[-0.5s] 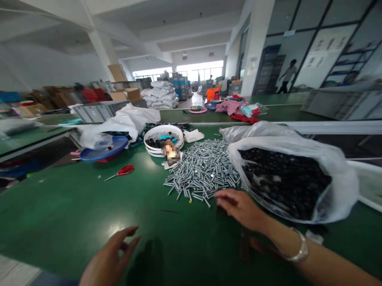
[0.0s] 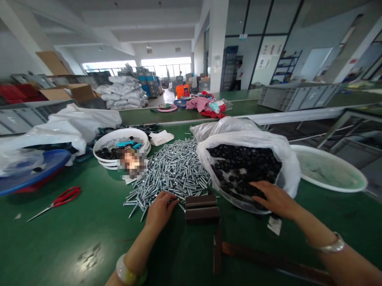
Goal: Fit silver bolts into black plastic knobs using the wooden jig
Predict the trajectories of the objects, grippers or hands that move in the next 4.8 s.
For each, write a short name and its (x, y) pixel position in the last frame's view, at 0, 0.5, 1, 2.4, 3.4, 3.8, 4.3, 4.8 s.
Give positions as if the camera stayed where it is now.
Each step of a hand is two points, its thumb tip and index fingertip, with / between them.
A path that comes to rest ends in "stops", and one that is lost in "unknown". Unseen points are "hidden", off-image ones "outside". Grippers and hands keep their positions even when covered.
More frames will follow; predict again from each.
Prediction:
left hand: (177, 201)/(177, 199) (191, 186)/(191, 185) (198, 181)/(197, 180) (194, 183)/(194, 184) (193, 183)/(194, 184) (197, 184)/(199, 176) (186, 179)/(192, 175) (187, 178)/(193, 176)
right hand: (255, 196)/(250, 185) (228, 184)/(224, 170) (266, 164)/(272, 157) (230, 168)/(226, 164) (221, 170)/(218, 167) (202, 184)/(195, 181) (196, 165)/(196, 160) (214, 160)/(215, 158)

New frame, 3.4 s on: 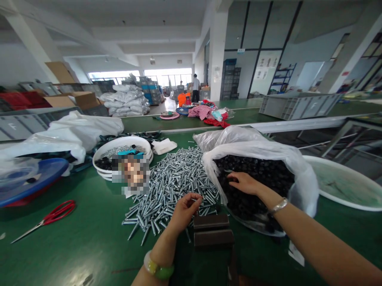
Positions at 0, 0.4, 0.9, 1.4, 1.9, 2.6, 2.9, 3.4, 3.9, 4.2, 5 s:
left hand: (202, 200)/(201, 200) (208, 203)/(208, 191) (194, 196)/(199, 190) (195, 194)/(201, 192) (197, 195)/(202, 196) (197, 194)/(202, 194) (197, 194)/(202, 194) (199, 197)/(201, 194) (193, 201)/(195, 199) (192, 204)/(194, 195) (186, 203)/(188, 198)
right hand: (229, 183)/(225, 180) (212, 201)/(204, 198) (204, 178)/(203, 173) (220, 172)/(222, 169) (217, 186)/(216, 183) (243, 168)/(241, 166) (240, 161)/(235, 159) (219, 178)/(218, 174) (189, 196)/(184, 185) (173, 217)/(173, 189) (206, 187)/(205, 188)

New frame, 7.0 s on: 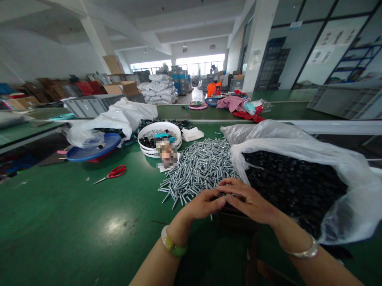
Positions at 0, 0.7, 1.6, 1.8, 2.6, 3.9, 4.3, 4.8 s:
black plastic knob: hidden (252, 192) (255, 210) (259, 213) (238, 213) (243, 213) stops
black plastic knob: hidden hidden hidden hidden hidden (215, 192) (221, 191) (230, 198)
silver bolt: hidden (244, 196) (248, 208) (254, 212) (238, 213) (243, 213) stops
silver bolt: hidden hidden hidden hidden hidden (220, 190) (226, 189) (235, 199)
left hand: (225, 199)/(223, 208) (224, 195)/(225, 199) (222, 195)/(222, 191) (223, 196)/(223, 193) (222, 197)/(221, 188) (220, 197)/(218, 186) (229, 199)/(225, 184) (241, 207)/(235, 188)
right hand: (226, 198)/(215, 189) (254, 197)/(248, 189) (255, 215)/(247, 204) (255, 216)/(250, 208) (254, 218)/(244, 207) (222, 190)/(223, 191) (226, 186)/(227, 188) (235, 204)/(239, 201)

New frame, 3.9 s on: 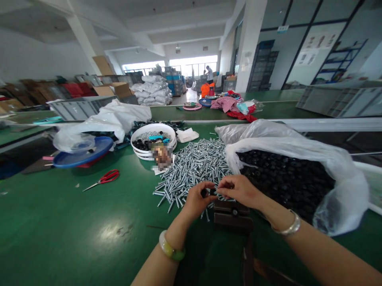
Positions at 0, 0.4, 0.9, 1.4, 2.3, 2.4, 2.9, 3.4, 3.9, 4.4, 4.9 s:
black plastic knob: (211, 192) (217, 191) (225, 198) (262, 231) (240, 217) (239, 215) (232, 211) stops
silver bolt: (216, 191) (221, 190) (230, 199) (262, 230) (240, 216) (239, 215) (232, 211) stops
silver bolt: hidden hidden hidden hidden hidden hidden hidden hidden hidden (214, 198) (205, 198)
left hand: (216, 197)/(214, 186) (225, 199)/(220, 184) (237, 206)/(230, 188) (271, 249)/(265, 217) (253, 219)/(257, 213) (251, 219)/(254, 215) (215, 185)/(213, 176) (202, 188)/(207, 186) (213, 195)/(210, 193) (213, 202)/(211, 192) (213, 205)/(211, 196)
right hand: (217, 191)/(218, 192) (220, 186)/(222, 188) (230, 204)/(234, 201) (271, 244)/(254, 230) (263, 226)/(255, 218) (263, 227)/(256, 220) (285, 210)/(277, 202) (251, 192)/(246, 192) (234, 190)/(232, 188) (215, 198)/(217, 201) (228, 188)/(233, 191)

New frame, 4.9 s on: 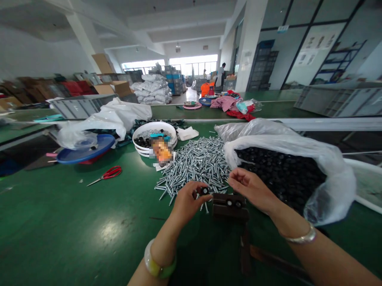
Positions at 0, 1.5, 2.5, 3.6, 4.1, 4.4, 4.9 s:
black plastic knob: (205, 191) (221, 203) stops
black plastic knob: hidden (241, 187) (234, 186) (216, 210) (251, 217) (248, 205) (245, 205)
silver bolt: (205, 191) (221, 203) stops
silver bolt: hidden hidden hidden (211, 216) (251, 217) (250, 205) (247, 205)
left hand: (211, 197)/(210, 189) (224, 206)/(223, 198) (206, 193)/(205, 187) (220, 214)/(223, 200) (258, 226)/(255, 208) (255, 214)/(256, 201) (247, 209)/(247, 201)
right hand: (226, 180)/(230, 183) (238, 187)/(236, 186) (234, 188)/(234, 188) (219, 212)/(225, 211) (262, 233)/(252, 209) (261, 219)/(253, 210) (262, 227)/(254, 217)

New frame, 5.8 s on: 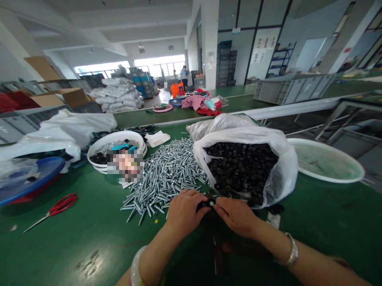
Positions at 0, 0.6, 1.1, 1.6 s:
left hand: (208, 209)/(206, 202) (218, 190)/(219, 186) (205, 157)/(209, 160) (215, 166)/(214, 164)
right hand: (215, 208)/(217, 212) (232, 172)/(228, 171) (227, 161)/(222, 162) (222, 161)/(217, 159)

